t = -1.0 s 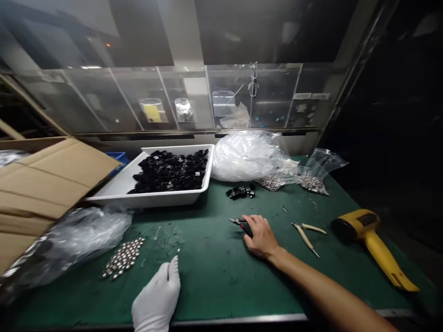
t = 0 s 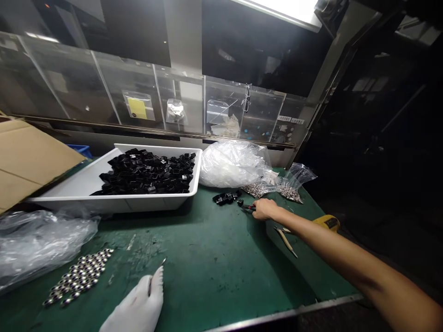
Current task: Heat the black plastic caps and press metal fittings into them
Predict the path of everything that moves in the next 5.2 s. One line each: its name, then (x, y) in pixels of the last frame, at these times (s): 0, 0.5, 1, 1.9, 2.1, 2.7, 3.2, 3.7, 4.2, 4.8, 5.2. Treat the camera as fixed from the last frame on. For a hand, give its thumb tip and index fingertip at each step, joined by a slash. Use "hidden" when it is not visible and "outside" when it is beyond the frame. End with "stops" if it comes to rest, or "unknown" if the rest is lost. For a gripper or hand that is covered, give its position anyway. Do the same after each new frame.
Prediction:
red and black pliers: (250, 207) (249, 205) (249, 205) (242, 241) (250, 246) (243, 250) (221, 233) (220, 216) stops
yellow heat gun: (327, 223) (327, 223) (327, 223) (327, 223) (327, 223) (327, 223) (330, 231) (360, 242) (289, 240) stops
metal hex key: (157, 274) (159, 274) (159, 272) (164, 267) (157, 277) stops
black plastic cap: (240, 203) (240, 203) (240, 203) (228, 214) (245, 212) (247, 225) (223, 213) (221, 200) (230, 201) stops
left hand: (145, 293)/(159, 271) (146, 293)/(160, 271) (144, 293)/(160, 270) (182, 271)/(168, 261) (227, 286)/(213, 258) (249, 248)/(246, 245) (228, 233)/(225, 239) (221, 226)/(216, 224) (222, 226)/(214, 221) (220, 223)/(210, 217) (220, 224)/(210, 218)
right hand: (254, 213)/(256, 209) (249, 213)/(252, 212) (247, 212)/(250, 210) (250, 241)/(232, 245) (255, 251)/(240, 244) (268, 262)/(267, 241) (329, 242)/(338, 236) (332, 266)/(323, 256) (282, 261)/(277, 253) (280, 264)/(274, 255) (279, 263)/(273, 254)

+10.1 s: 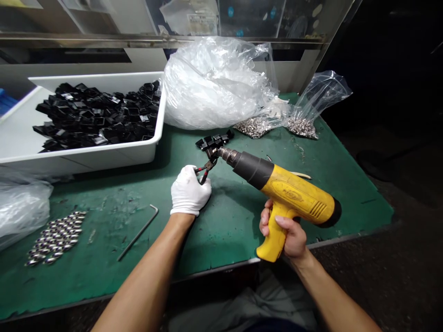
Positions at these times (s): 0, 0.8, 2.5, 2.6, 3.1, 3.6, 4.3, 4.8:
red and black pliers: (206, 169) (206, 168) (196, 256) (199, 258) stops
yellow heat gun: (287, 192) (287, 192) (337, 250) (338, 250) (343, 255) (345, 257) (349, 256) (356, 260)
black plastic cap: (213, 153) (212, 153) (210, 231) (214, 234) (216, 237) (217, 236) stops
left hand: (204, 178)/(197, 171) (204, 178)/(197, 171) (201, 255)/(205, 244) (202, 257)/(205, 244) (202, 260)/(205, 246) stops
right hand: (277, 219)/(268, 207) (277, 219)/(268, 207) (342, 305)/(317, 305) (343, 310)/(318, 306) (350, 308)/(325, 305) (355, 319)/(324, 311) (360, 320)/(330, 307) (367, 321)/(334, 289)

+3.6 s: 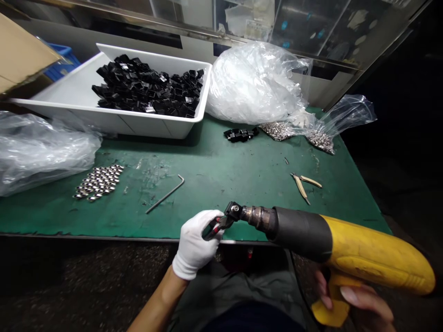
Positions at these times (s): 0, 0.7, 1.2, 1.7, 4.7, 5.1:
yellow heat gun: (346, 249) (350, 249) (356, 251) (360, 254) hidden (374, 256)
right hand: (346, 296)/(318, 289) (351, 297)/(325, 287) (358, 296)/(332, 272) (364, 297)/(339, 274) unknown

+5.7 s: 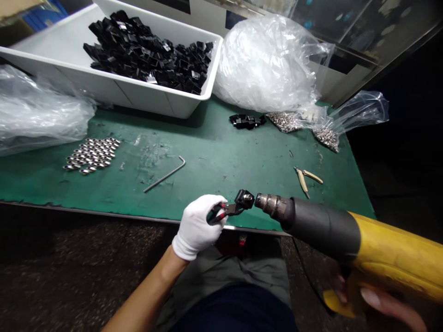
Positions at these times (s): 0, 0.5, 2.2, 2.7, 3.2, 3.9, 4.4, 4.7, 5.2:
red and black pliers: (223, 211) (223, 212) (209, 232) (205, 229) (207, 229) (208, 229) (207, 225) (209, 203) (219, 200)
yellow heat gun: (370, 246) (371, 248) (362, 248) (352, 244) (342, 241) (343, 240) (343, 241) (347, 241) (333, 255)
black plastic cap: (244, 199) (244, 200) (231, 220) (227, 217) (228, 217) (231, 217) (230, 213) (218, 182) (228, 182)
left hand: (221, 213)/(225, 203) (220, 214)/(226, 203) (221, 232)/(220, 235) (220, 235)/(207, 241) (221, 234)/(206, 243) (222, 233)/(207, 244) (221, 231)/(212, 237) (216, 204)/(209, 199) (225, 200)/(211, 194)
right hand: (368, 284)/(345, 261) (367, 288)/(341, 266) (367, 290)/(342, 281) unknown

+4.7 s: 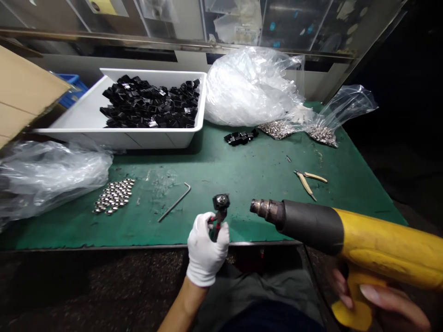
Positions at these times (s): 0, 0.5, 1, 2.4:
red and black pliers: (217, 223) (226, 218) (226, 216) (224, 214)
yellow heat gun: (356, 242) (344, 259) (335, 252) (353, 245)
black plastic cap: (221, 201) (231, 199) stops
left hand: (223, 223)/(216, 219) (232, 217)/(217, 213) stops
right hand: (363, 288)/(339, 286) (346, 305)/(321, 298) (333, 297)/(312, 296) (368, 288)/(334, 267)

